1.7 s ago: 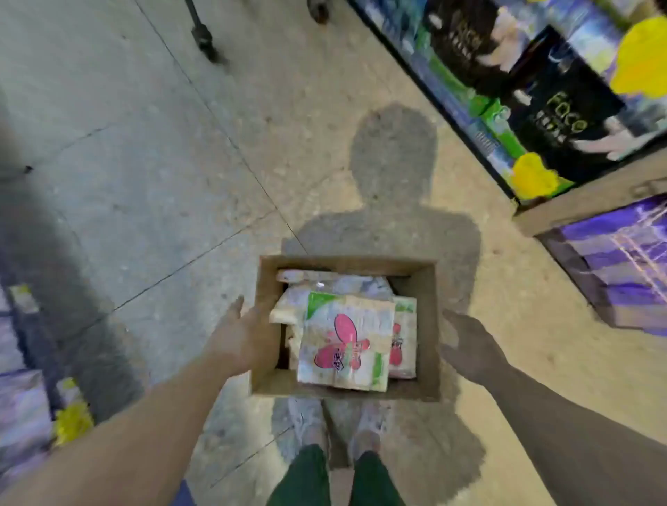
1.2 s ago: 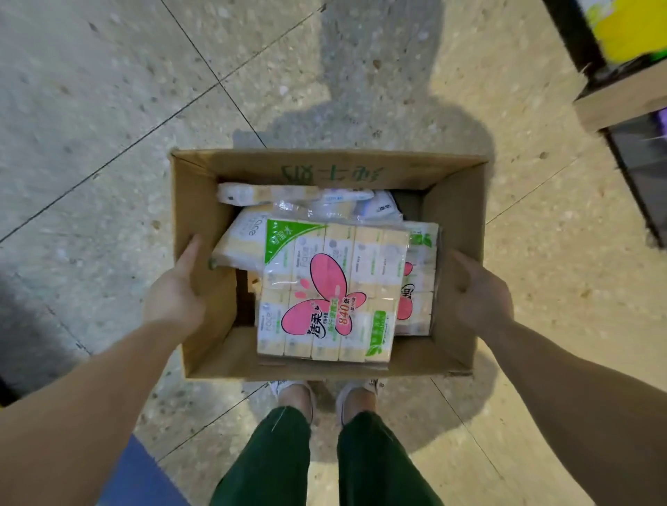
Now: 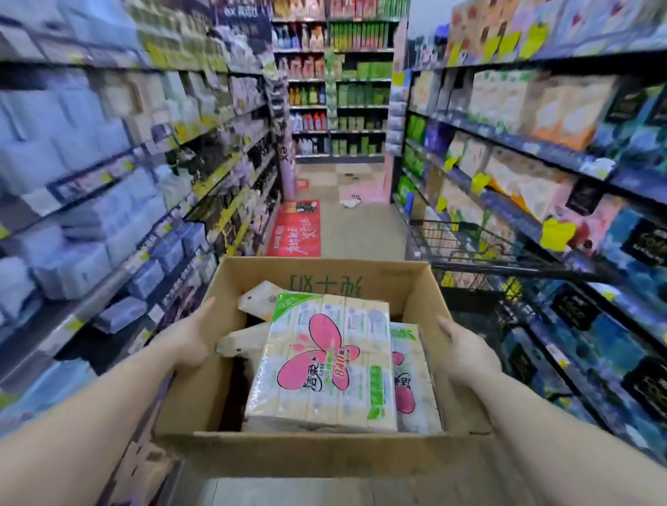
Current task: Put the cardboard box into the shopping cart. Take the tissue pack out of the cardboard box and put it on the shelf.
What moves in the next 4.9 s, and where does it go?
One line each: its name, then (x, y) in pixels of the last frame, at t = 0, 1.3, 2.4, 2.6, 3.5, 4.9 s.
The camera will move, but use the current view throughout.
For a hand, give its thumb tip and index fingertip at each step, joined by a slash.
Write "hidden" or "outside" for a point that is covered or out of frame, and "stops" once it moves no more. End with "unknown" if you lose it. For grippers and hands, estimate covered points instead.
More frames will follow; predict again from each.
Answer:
open cardboard box: (325, 365) (416, 183) (453, 282) (444, 286) (445, 293) (445, 293)
large tissue pack with pink butterfly: (325, 362) (418, 165) (450, 257) (443, 257) (441, 257) (437, 120)
large tissue pack with pink butterfly: (413, 378) (453, 190) (454, 332) (443, 328) (458, 337) (458, 337)
left hand: (197, 345)/(212, 294) (376, 143)/(390, 131) unknown
right hand: (443, 356)/(435, 313) (469, 177)/(478, 166) (465, 265)/(483, 267) (456, 279)/(473, 283) (443, 254)/(442, 263) (432, 114)/(438, 116)

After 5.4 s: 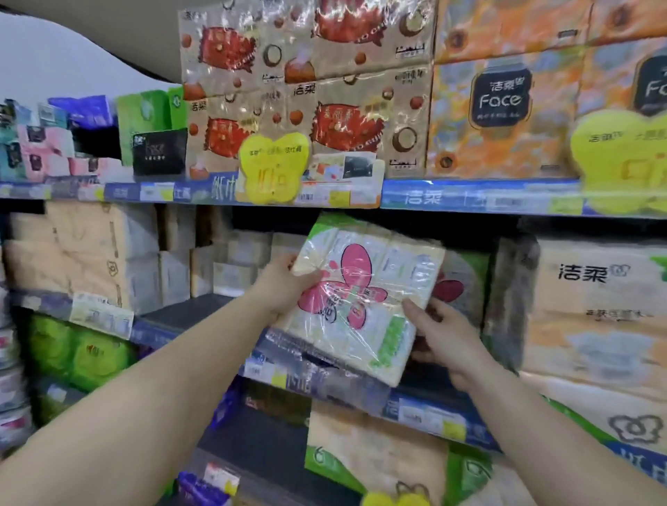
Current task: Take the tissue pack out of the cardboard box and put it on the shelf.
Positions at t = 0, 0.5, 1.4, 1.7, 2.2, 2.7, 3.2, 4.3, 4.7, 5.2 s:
large tissue pack with pink butterfly: (360, 297) (374, 303) (387, 297) (405, 299) (424, 299) (451, 303) stops
left hand: (325, 272)/(311, 261) (341, 333)/(337, 309) (359, 288)/(351, 279) (380, 317)/(369, 297) (390, 319)/(387, 305) (411, 366)/(399, 330) unknown
right hand: (402, 301)/(405, 297) (413, 317)/(429, 288) (413, 343)/(430, 364) (446, 325)/(480, 309) (452, 342)/(477, 310) (451, 387)/(479, 351) unknown

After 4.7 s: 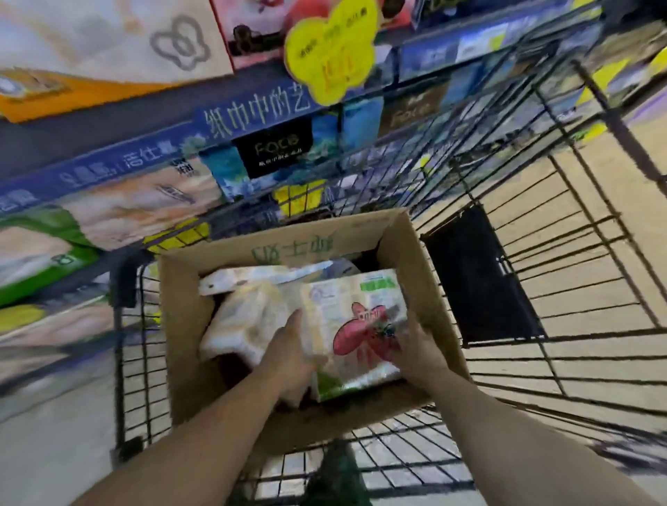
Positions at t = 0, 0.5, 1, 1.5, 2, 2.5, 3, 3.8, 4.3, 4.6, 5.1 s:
large tissue pack with pink butterfly: (356, 332) (347, 332) (167, 332) hidden hidden hidden hidden hidden hidden hidden hidden
left hand: (337, 355)/(303, 308) (336, 363)/(308, 332) (113, 452)/(86, 383) unknown
right hand: (380, 346)/(403, 313) (367, 341)/(389, 322) (192, 395)/(227, 319) unknown

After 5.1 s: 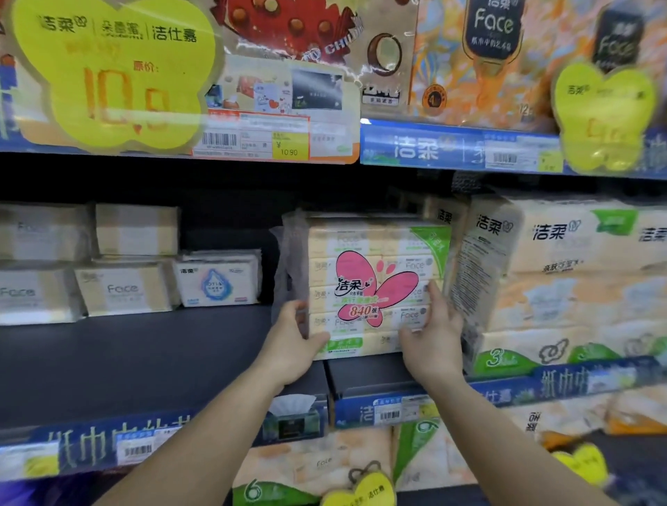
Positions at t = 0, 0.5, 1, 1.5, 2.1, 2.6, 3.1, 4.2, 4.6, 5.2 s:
left hand: (327, 334)/(306, 301) (443, 390)/(391, 330) outside outside outside outside outside outside unknown
right hand: (406, 325)/(431, 278) (507, 412)/(509, 357) outside outside outside outside outside outside outside outside/(249, 484)

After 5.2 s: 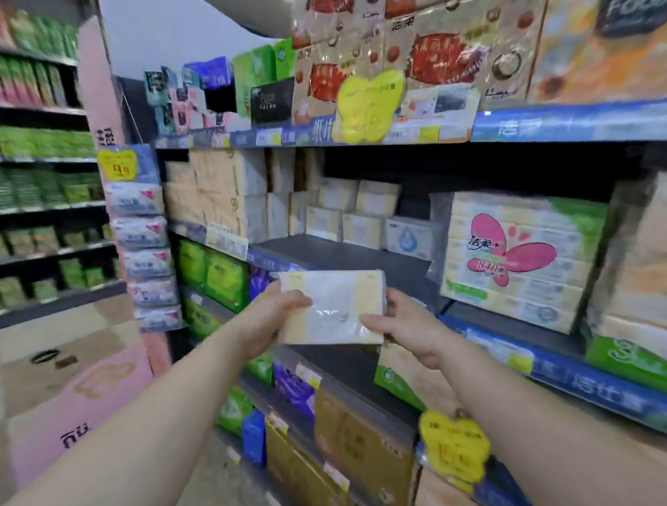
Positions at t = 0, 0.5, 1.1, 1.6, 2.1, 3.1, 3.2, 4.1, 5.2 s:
small beige and white Face tissue pack: (331, 307) (343, 240) (337, 228) (320, 234) (314, 229) stops
left hand: (313, 302)/(310, 289) (330, 232)/(327, 222) (326, 213)/(324, 184) (313, 233)/(319, 227) (300, 232)/(298, 223) (412, 297)/(420, 278) (489, 374)/(500, 338) unknown
right hand: (359, 321)/(362, 295) (354, 249)/(369, 233) (350, 232)/(361, 224) (325, 240)/(354, 225) (323, 243)/(328, 239) (424, 307)/(451, 295) (508, 387)/(557, 375) unknown

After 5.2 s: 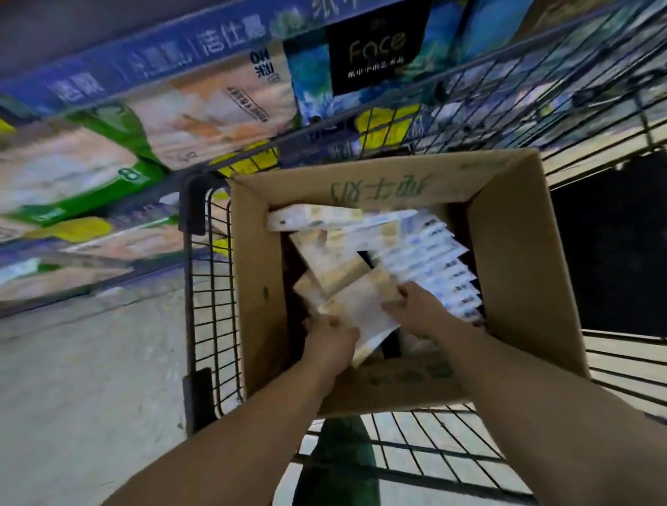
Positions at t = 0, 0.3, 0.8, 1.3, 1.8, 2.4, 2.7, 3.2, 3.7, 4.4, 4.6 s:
small beige and white Face tissue pack: (362, 311) (366, 310) outside hidden hidden hidden hidden hidden hidden hidden hidden
left hand: (353, 330)/(344, 319) (333, 306)/(313, 305) outside unknown
right hand: (382, 301)/(395, 289) (380, 314)/(386, 311) outside unknown

